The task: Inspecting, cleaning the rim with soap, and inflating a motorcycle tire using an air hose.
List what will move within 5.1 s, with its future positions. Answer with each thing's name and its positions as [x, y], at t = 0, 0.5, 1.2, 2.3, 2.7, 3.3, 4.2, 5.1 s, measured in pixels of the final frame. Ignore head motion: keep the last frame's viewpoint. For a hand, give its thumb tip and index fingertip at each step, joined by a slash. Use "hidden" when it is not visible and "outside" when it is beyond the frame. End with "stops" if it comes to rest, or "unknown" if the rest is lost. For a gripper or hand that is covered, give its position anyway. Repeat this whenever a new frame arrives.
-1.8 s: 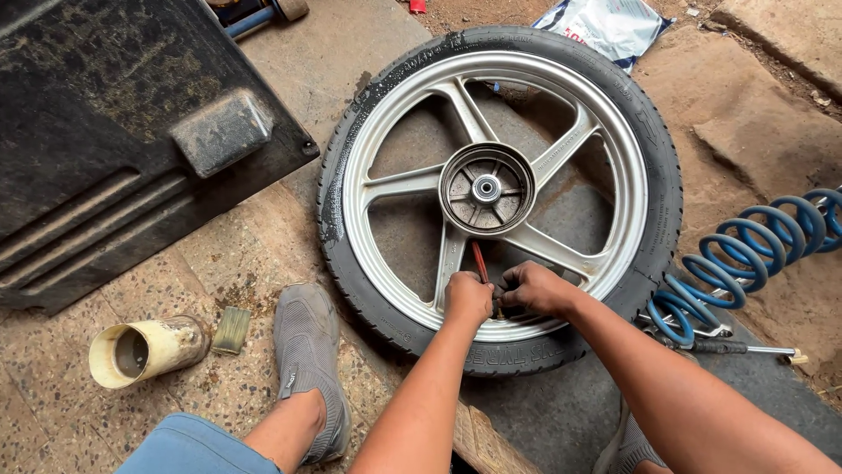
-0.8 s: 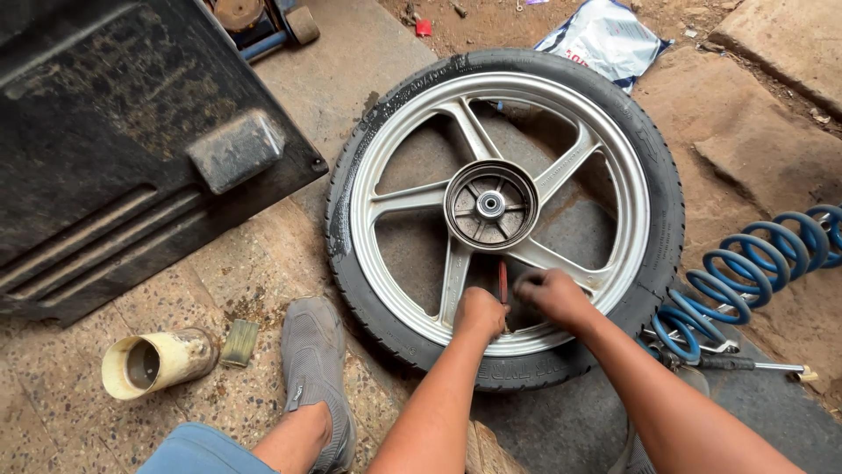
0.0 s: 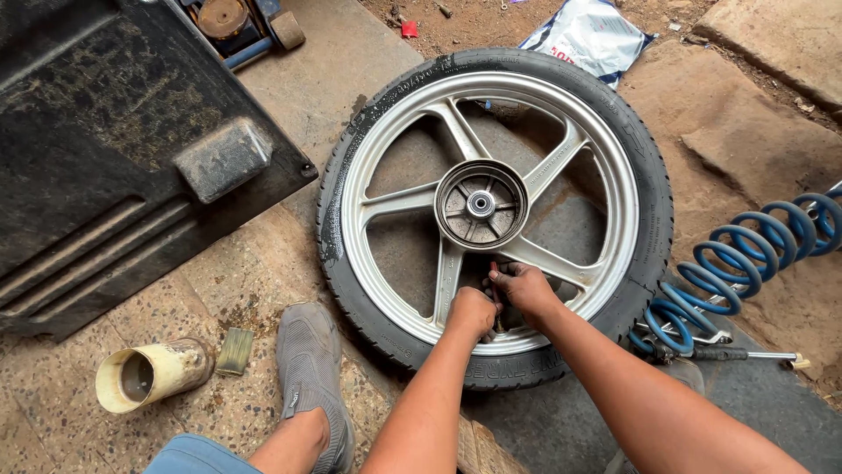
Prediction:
small soap brush: [234, 352] [234, 352] [234, 352] [234, 352] [234, 352] [234, 352] hidden [174, 324]
left hand: [502, 307]/[495, 316] [499, 312]/[497, 310] [502, 304]/[499, 304] [499, 311]/[489, 313] [496, 316]/[490, 315] [495, 316]/[491, 316] [247, 357]/[241, 354] [154, 321]/[150, 315]
right hand: [492, 271]/[489, 275] [495, 273]/[496, 277] [495, 269]/[502, 274] [485, 285]/[480, 283] [480, 281]/[479, 285] [478, 284]/[501, 265] [493, 285]/[490, 275] [492, 298]/[491, 286]

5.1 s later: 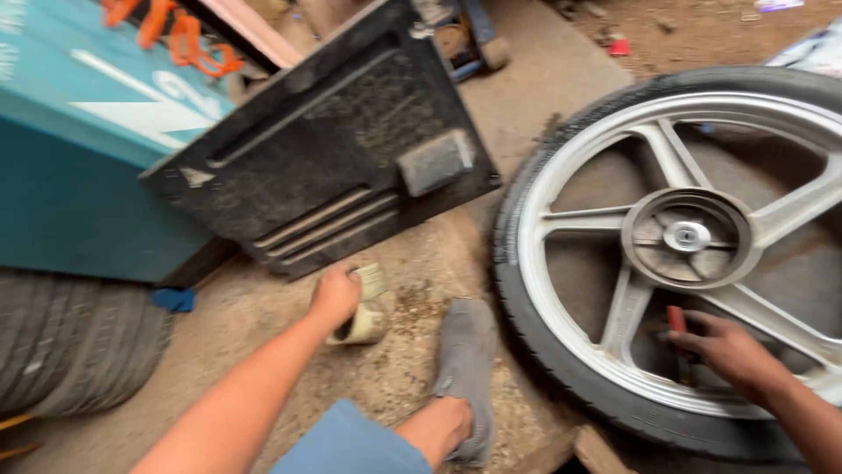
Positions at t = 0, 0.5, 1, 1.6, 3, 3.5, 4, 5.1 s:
small soap brush: [367, 282] [327, 312] [328, 314] [462, 265] [505, 295] [338, 316] [350, 309] [354, 302]
left hand: [354, 275]/[351, 271] [336, 332]/[319, 317] [324, 313]/[312, 310] [455, 267]/[449, 262] [500, 291]/[478, 285] [316, 318]/[317, 323] [330, 318]/[328, 327] [668, 344]/[648, 345]
right hand: [667, 335]/[666, 322] [671, 333]/[676, 317] [664, 334]/[663, 316] [656, 336]/[657, 318] [655, 333]/[645, 324] [666, 332]/[657, 326] [667, 336]/[677, 326] [668, 332]/[682, 324]

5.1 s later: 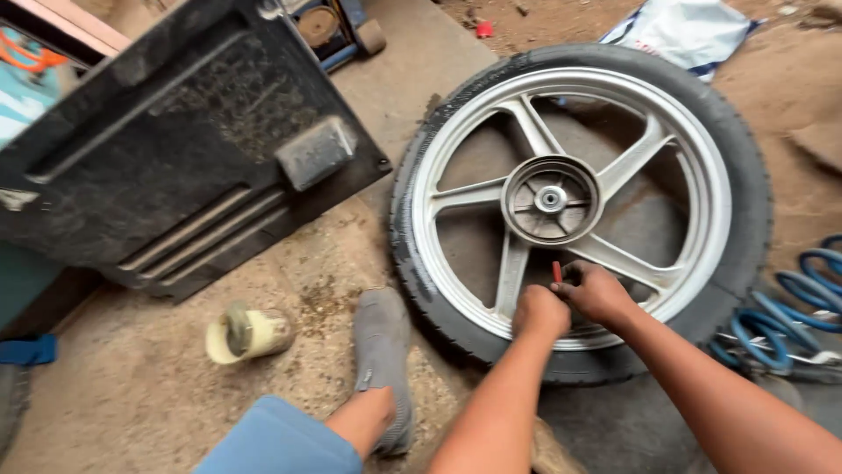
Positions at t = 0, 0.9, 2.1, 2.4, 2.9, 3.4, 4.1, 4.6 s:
red-handled valve tool: [558, 276] [674, 401] [674, 401] [674, 401] [674, 401] [674, 401] hidden hidden
blue coiled air hose with nozzle: [787, 316] outside [747, 196] [743, 187] [742, 187] [731, 185] stops
left hand: [556, 297]/[542, 302] [627, 345]/[614, 328] [588, 366]/[564, 270] [588, 367]/[564, 286] [572, 380]/[562, 285] [574, 378]/[560, 298] stops
right hand: [554, 287]/[565, 278] [837, 373]/outside [578, 176]/[601, 171] [563, 179]/[582, 182] [560, 185]/[578, 185] [555, 198]/[579, 188] [553, 194]/[573, 195] [552, 194]/[573, 195]

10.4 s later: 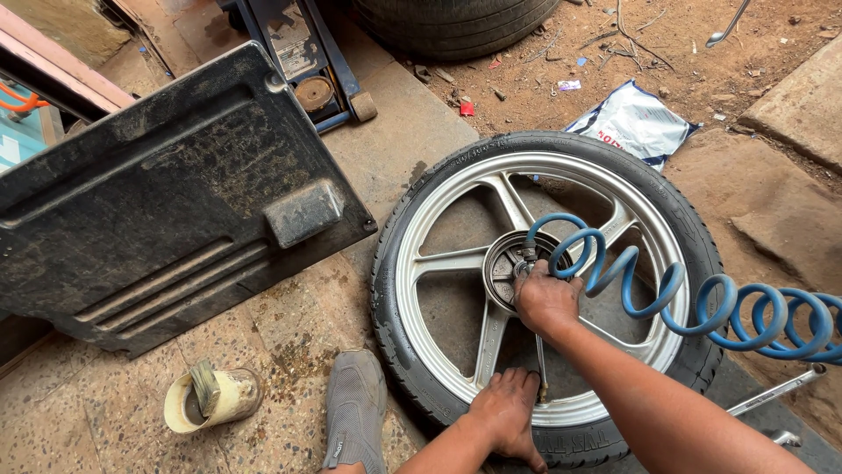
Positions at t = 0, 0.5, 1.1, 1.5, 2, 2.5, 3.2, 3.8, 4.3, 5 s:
blue coiled air hose with nozzle: [688, 299] [688, 298] [690, 298] [691, 298] [692, 295] [834, 287] outside outside stops
red tire pressure gauge: hidden hidden hidden hidden hidden hidden hidden outside outside [582, 385]
left hand: [540, 473]/[530, 382] [540, 473]/[528, 380] [541, 473]/[530, 383] [543, 473]/[530, 383] [546, 473]/[531, 379] [545, 402]/[535, 391] [546, 392]/[543, 375] [535, 391]/[526, 371] [542, 386]/[525, 359] [547, 457]/[546, 376]
right hand: [518, 276]/[539, 280] [519, 276]/[540, 279] [519, 276]/[538, 280] [521, 276]/[540, 279] [526, 273]/[543, 276] [762, 338]/[777, 335] [801, 447]/outside [572, 404]/[576, 388] outside [645, 416]/[603, 378]

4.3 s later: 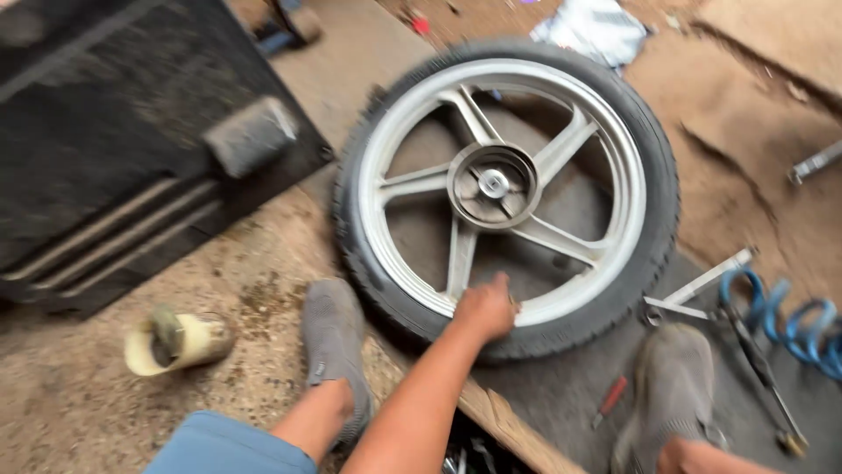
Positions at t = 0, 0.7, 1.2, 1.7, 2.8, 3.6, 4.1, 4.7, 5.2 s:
red tire pressure gauge: [549, 446] [554, 294] [535, 199] [523, 196] [509, 203] [540, 199] hidden hidden hidden
left hand: [517, 308]/[500, 285] [524, 370]/[520, 299] [526, 381]/[515, 282] [524, 379]/[514, 280] [520, 378]/[515, 297] [528, 386]/[513, 285] [531, 355]/[521, 305] [535, 331]/[515, 311] [545, 342]/[511, 298]
right hand: outside/[439, 456] [613, 318]/[574, 289] [525, 228]/[537, 219] [515, 222]/[530, 208] [503, 233]/[520, 236] [535, 236]/[541, 230] unknown

